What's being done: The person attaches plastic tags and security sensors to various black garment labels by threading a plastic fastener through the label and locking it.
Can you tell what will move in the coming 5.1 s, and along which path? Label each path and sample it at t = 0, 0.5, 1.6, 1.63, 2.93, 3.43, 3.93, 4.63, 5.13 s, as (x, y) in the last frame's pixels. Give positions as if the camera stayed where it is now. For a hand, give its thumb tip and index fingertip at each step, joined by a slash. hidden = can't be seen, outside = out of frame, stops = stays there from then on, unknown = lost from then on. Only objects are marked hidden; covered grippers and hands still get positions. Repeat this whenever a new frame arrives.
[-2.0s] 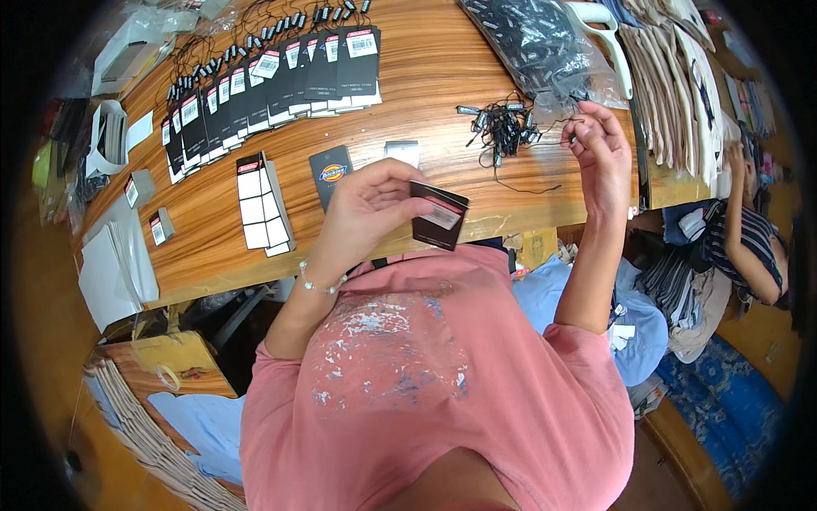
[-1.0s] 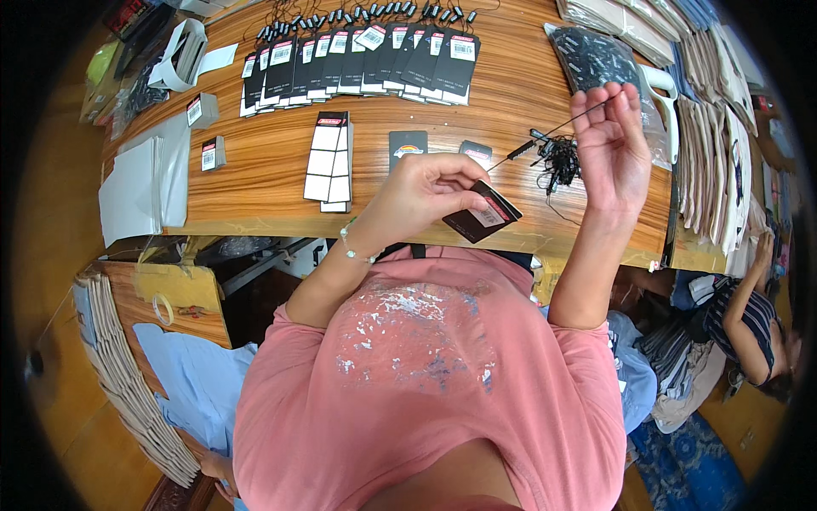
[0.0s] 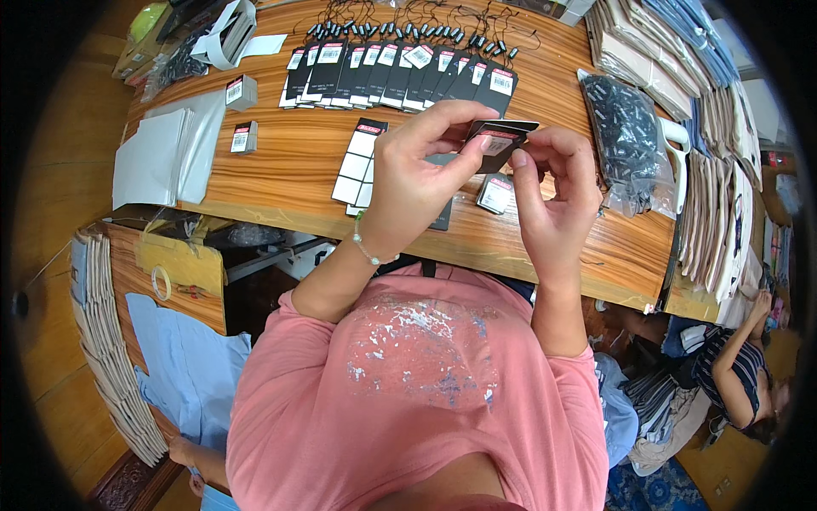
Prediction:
black hang tag with barcode card: (498, 144) (508, 144) (485, 113) (482, 106) (476, 191) (467, 187) hidden hidden (470, 220)
black cord fastener: hidden hidden (523, 191) (522, 190) (485, 170) (479, 174) hidden hidden hidden
white grid-pattern tag: (359, 162) (359, 162) (359, 162) (359, 162) (361, 158) (452, 161) (472, 148) (473, 148) (469, 161)
left hand: (486, 146)/(486, 113) (498, 158)/(509, 132) (500, 168)/(533, 153) (499, 170)/(532, 155) (373, 142)/(366, 122) (460, 172)/(465, 140) (456, 154)/(473, 138) (447, 155)/(459, 153) (428, 163)/(452, 163)
right hand: (521, 154)/(532, 138) (524, 152)/(534, 139) (540, 155)/(533, 126) (543, 154)/(534, 128) (513, 156)/(519, 122) (493, 162)/(505, 135) (506, 153)/(521, 123) (484, 150)/(476, 130) (471, 170)/(467, 149)

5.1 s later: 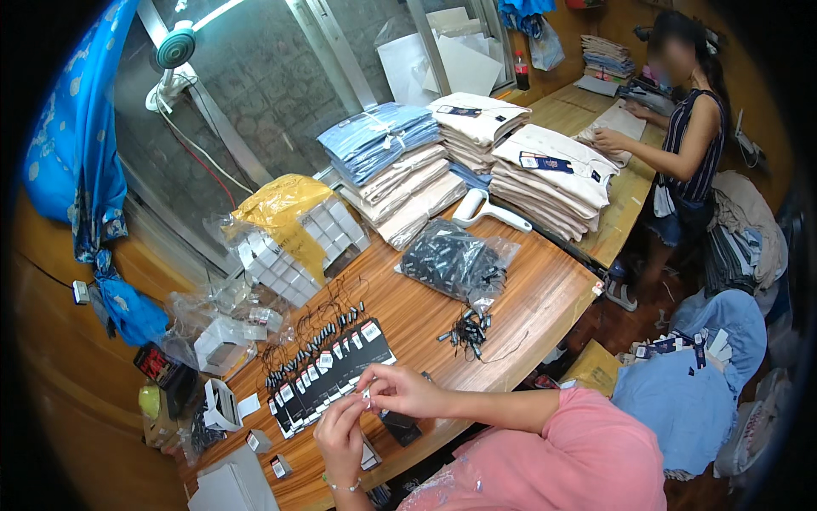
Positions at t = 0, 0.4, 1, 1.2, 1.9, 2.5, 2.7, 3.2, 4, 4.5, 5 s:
black hang tag with barcode card: (397, 419) (397, 419) (408, 432) (409, 427) (425, 423) (399, 410) (373, 410) (333, 430) (299, 426) (291, 413) (302, 411)
black cord fastener: hidden hidden hidden hidden hidden (377, 385) (363, 384) (314, 392) (283, 391) (289, 383) (296, 364)
white grid-pattern tag: (365, 397) (339, 421) (342, 424) (343, 418) (357, 406) (317, 407) (313, 408) (303, 410) (282, 415) (268, 418) (286, 386)
left hand: (355, 414)/(361, 405) (355, 425)/(362, 413) (387, 440)/(391, 427) (390, 432)/(392, 421) (396, 422)/(399, 409) (366, 401)/(368, 393) (364, 401)/(361, 395) (333, 404)/(332, 396) (311, 433)/(296, 409) (292, 409)/(285, 405) (316, 405)/(298, 398)
right hand: (370, 400)/(361, 393) (372, 407)/(366, 406) (396, 415)/(395, 410) (400, 407)/(400, 403) (405, 395)/(409, 397) (371, 373)/(374, 373) (357, 348)/(360, 353) (316, 373)/(304, 353) (276, 362)/(270, 349) (285, 358)/(278, 350) (292, 323)/(285, 313)

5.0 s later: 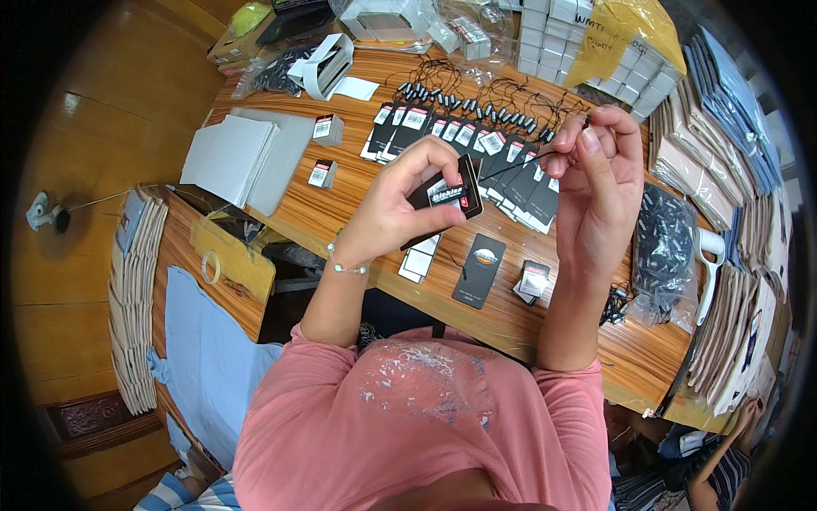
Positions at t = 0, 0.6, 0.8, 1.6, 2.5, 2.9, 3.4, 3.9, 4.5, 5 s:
black hang tag with barcode card: (440, 201) (466, 184) (473, 192) (469, 183) (465, 208) (463, 183) (462, 194) (456, 205) (468, 220) (470, 204)
black cord fastener: (521, 165) (527, 148) (513, 138) (487, 159) (479, 167) (483, 169) (493, 164) (497, 172) (500, 180) (498, 135)
white grid-pattern tag: (476, 172) (470, 190) (487, 199) (475, 186) (469, 211) hidden hidden hidden hidden hidden
left hand: (467, 217)/(455, 181) (462, 162)/(456, 141) (457, 149)/(461, 130) (464, 150)/(469, 124) (460, 160)/(467, 137) (470, 159)/(467, 138) (480, 157)/(478, 140) (479, 157)/(481, 141) (488, 168)/(487, 152) (483, 157)/(484, 140)
right hand: (591, 136)/(592, 110) (553, 138)/(559, 105) (538, 143)/(533, 123) (499, 163)/(501, 121) (492, 167)/(498, 149) (484, 166)/(492, 150) (490, 165)/(505, 156) (498, 172)/(503, 158) (503, 180)/(509, 168) (519, 150)/(514, 134)

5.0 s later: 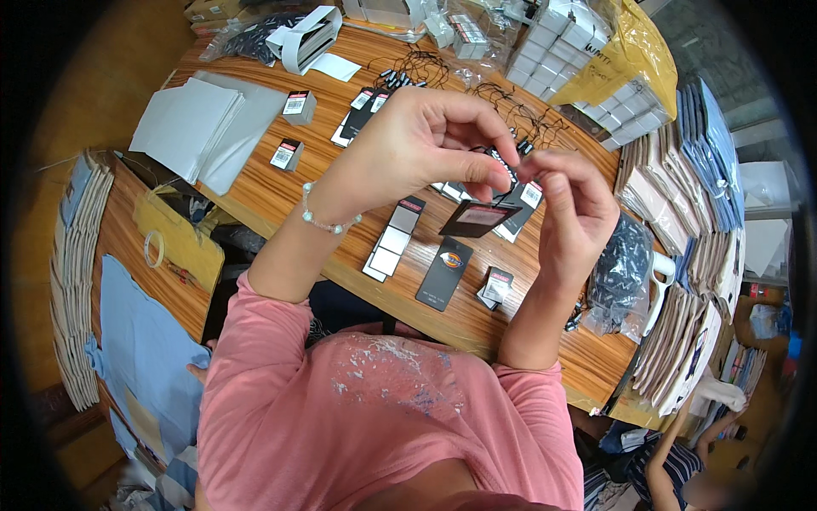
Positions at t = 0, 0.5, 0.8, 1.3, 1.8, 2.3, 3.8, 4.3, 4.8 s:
black hang tag with barcode card: (479, 220) (463, 206) (485, 164) (473, 178) (415, 135) (412, 124) stops
black cord fastener: (521, 156) (497, 134) (554, 117) (535, 132) (472, 82) (448, 82) (438, 86) hidden hidden
left hand: (506, 177)/(507, 158) (504, 110)/(498, 95) (488, 134)/(490, 114) (487, 188)/(482, 133) (431, 140)/(423, 101) (423, 125)/(412, 97) (383, 154)/(397, 133) (410, 182)/(423, 151) (443, 268)/(464, 236)
right hand: (537, 174)/(533, 157) (493, 153)/(478, 150) (550, 124)/(534, 122) (537, 124)/(521, 120) (521, 56)/(495, 58) (490, 31)/(471, 35) (457, 39)/(450, 43) (527, 140)/(522, 114) (499, 289)/(512, 269)

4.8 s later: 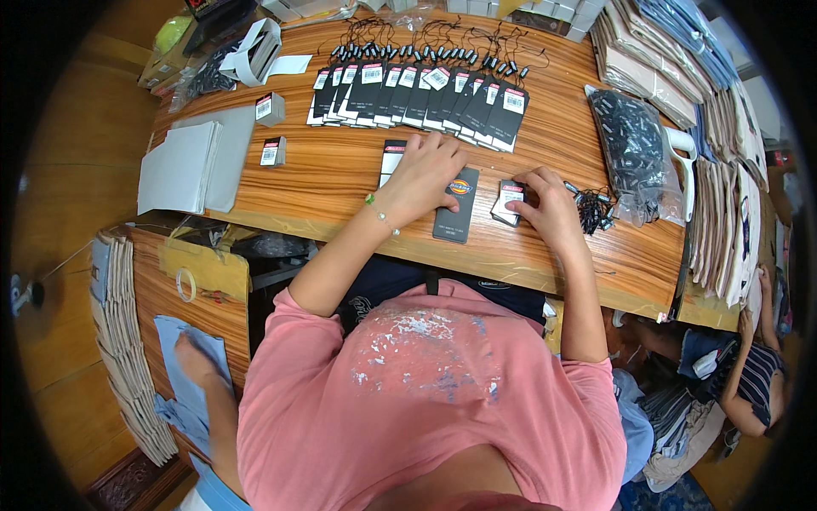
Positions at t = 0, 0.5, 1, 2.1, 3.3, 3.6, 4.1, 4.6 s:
black logo hang tag: (456, 204) (452, 192) (482, 213) (523, 253) (503, 225) (488, 186) (481, 162) (479, 167)
small barcode card: (509, 201) (518, 198) (487, 201) (533, 227) (509, 216) (491, 176) (487, 158) (486, 163)
black cord fastener: hidden hidden hidden (572, 192) (546, 175) (561, 203) (498, 176) (498, 173)
left hand: (452, 202)/(461, 164) (465, 184)/(471, 158) (480, 203)/(480, 170) (522, 219)/(543, 211) (499, 214)/(506, 203) (481, 175)/(488, 156) (475, 166)/(479, 147) (481, 172)/(485, 152)
right hand: (516, 207)/(522, 181) (520, 197)/(528, 182) (568, 234)/(577, 221) (574, 215)/(578, 206) (605, 146)/(582, 129) (566, 164)/(546, 164) (500, 175)/(511, 190) (503, 173)/(513, 189)

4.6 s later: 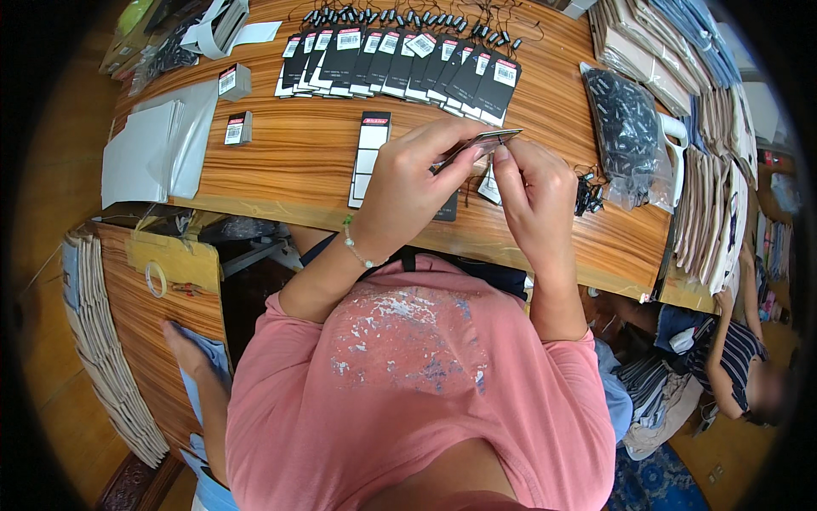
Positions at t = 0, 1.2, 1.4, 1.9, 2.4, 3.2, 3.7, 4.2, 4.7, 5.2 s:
black logo hang tag: (476, 147) (491, 154) (483, 146) (474, 177) (478, 173) (470, 175) (465, 175) (477, 178) (469, 184) hidden
black cord fastener: (495, 153) (464, 194) (476, 177) (498, 149) (476, 196) (462, 156) (476, 200) (480, 202) (488, 196) (488, 197)
white grid-pattern tag: (370, 156) (370, 156) (370, 156) (370, 156) (372, 156) (418, 153) (439, 154) (469, 153) (427, 132) (424, 115)
left hand: (476, 151)/(482, 130) (465, 172)/(477, 156) (449, 157)/(466, 143) (457, 179)/(464, 159) (374, 135)/(366, 112) (431, 151)/(423, 124) (451, 159)/(449, 136) (472, 164)/(471, 144) (471, 161)/(487, 148) (465, 179)/(484, 168)
right hand: (501, 153)/(510, 171) (500, 148)/(512, 133) (486, 160)/(482, 146) (580, 128)/(566, 117) (518, 142)/(521, 125) (463, 154)/(465, 149) (479, 153)/(496, 138) (494, 158)/(507, 135) (498, 143)/(491, 121) (501, 157)/(493, 158)

